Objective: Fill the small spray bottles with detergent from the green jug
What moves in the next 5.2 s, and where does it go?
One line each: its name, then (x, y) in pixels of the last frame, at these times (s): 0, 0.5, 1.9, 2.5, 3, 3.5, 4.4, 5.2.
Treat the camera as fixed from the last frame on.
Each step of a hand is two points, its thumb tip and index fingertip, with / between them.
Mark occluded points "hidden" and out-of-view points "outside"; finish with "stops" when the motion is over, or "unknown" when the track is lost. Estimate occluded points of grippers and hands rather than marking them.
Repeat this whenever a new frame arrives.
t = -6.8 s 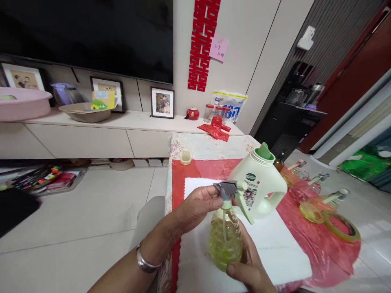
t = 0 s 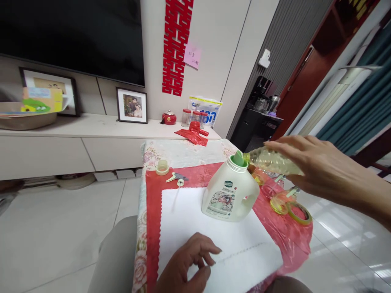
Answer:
yellow ribbed spray bottle: (274, 161) hidden (205, 242) (196, 226) (189, 216) (187, 214) (180, 191) (186, 187)
grey and green trigger spray head: (178, 178) (177, 179) (166, 165) (184, 187) (184, 180) (187, 177) (178, 169) (176, 170)
left hand: (207, 270)/(219, 253) (175, 185)/(179, 184) (172, 159)/(169, 168) (189, 188)/(186, 194) (188, 186)/(185, 189) (187, 184)/(188, 189) (182, 171)/(180, 178) (190, 232)/(185, 206)

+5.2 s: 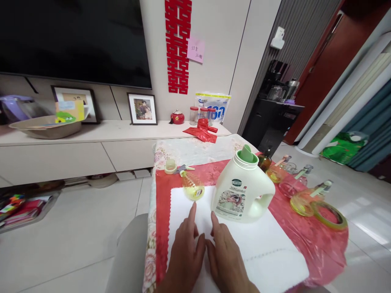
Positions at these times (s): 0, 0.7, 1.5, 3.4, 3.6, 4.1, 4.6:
yellow ribbed spray bottle: (304, 203) (304, 203) (304, 203) (304, 203) (306, 202) (288, 261) hidden
grey and green trigger spray head: (323, 187) (323, 187) (323, 187) (318, 187) (319, 186) (322, 229) (277, 264)
left hand: (197, 233)/(191, 206) (193, 235)/(190, 210) (192, 232)/(188, 210) (197, 232)/(195, 209) (197, 232)/(196, 209) (220, 248)/(227, 233) outside/(269, 271)
right hand: (211, 239)/(214, 213) (226, 242)/(231, 215) (226, 243)/(232, 216) (296, 196)/(323, 193) (297, 195)/(322, 193) (299, 288)/(285, 229) unknown

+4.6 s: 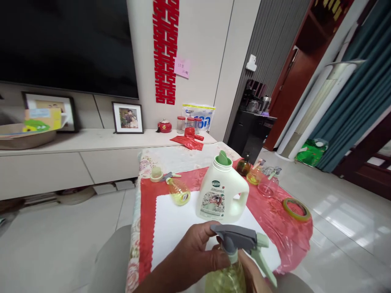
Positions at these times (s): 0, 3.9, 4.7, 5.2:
yellow ribbed spray bottle: hidden (248, 143) (243, 135) (250, 147)

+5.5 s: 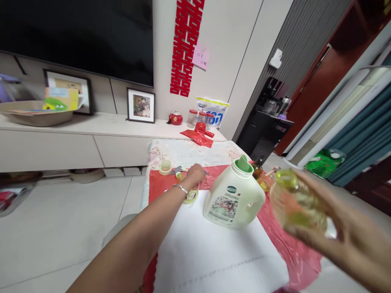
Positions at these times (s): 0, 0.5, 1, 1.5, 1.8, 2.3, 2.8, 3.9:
yellow ribbed spray bottle: (296, 207) (211, 259) (203, 243) (195, 239) (191, 225) (179, 217) (187, 209) (193, 201)
grey and green trigger spray head: (205, 173) (196, 158) (198, 170) (194, 189) (192, 181) (181, 178) (191, 174) (197, 167)
left hand: (208, 171)/(204, 168) (199, 155)/(199, 159) (202, 172)/(195, 170) (196, 194)/(193, 192) (192, 187)/(189, 184) (181, 184)/(177, 185) (194, 178)/(188, 178) (201, 171)/(195, 169)
right hand: (290, 220)/(294, 172) (208, 261)/(211, 222) (203, 240)/(207, 210) (189, 241)/(202, 208) (186, 227)/(203, 198) (173, 218)/(189, 192) (177, 219)/(202, 194) (195, 219)/(192, 196)

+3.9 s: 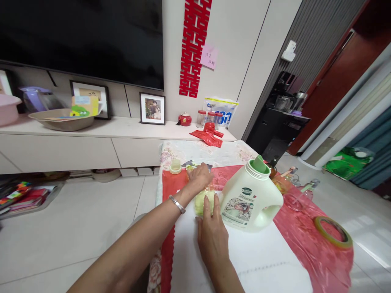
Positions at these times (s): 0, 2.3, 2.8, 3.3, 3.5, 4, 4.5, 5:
yellow ribbed spray bottle: (206, 201) (213, 192) stops
pink spray bottle: (297, 199) hidden outside (267, 292) outside outside (272, 278) (265, 272)
grey and green trigger spray head: (312, 185) hidden (326, 263) (296, 235) (282, 226) (278, 226) (270, 222) (262, 216)
left hand: (213, 172)/(206, 170) (201, 228)/(205, 218) (289, 270)/(286, 239) (309, 265)/(286, 237) (308, 266)/(272, 232) (300, 263)/(271, 229) (280, 240)/(269, 222) (275, 235)/(244, 217)

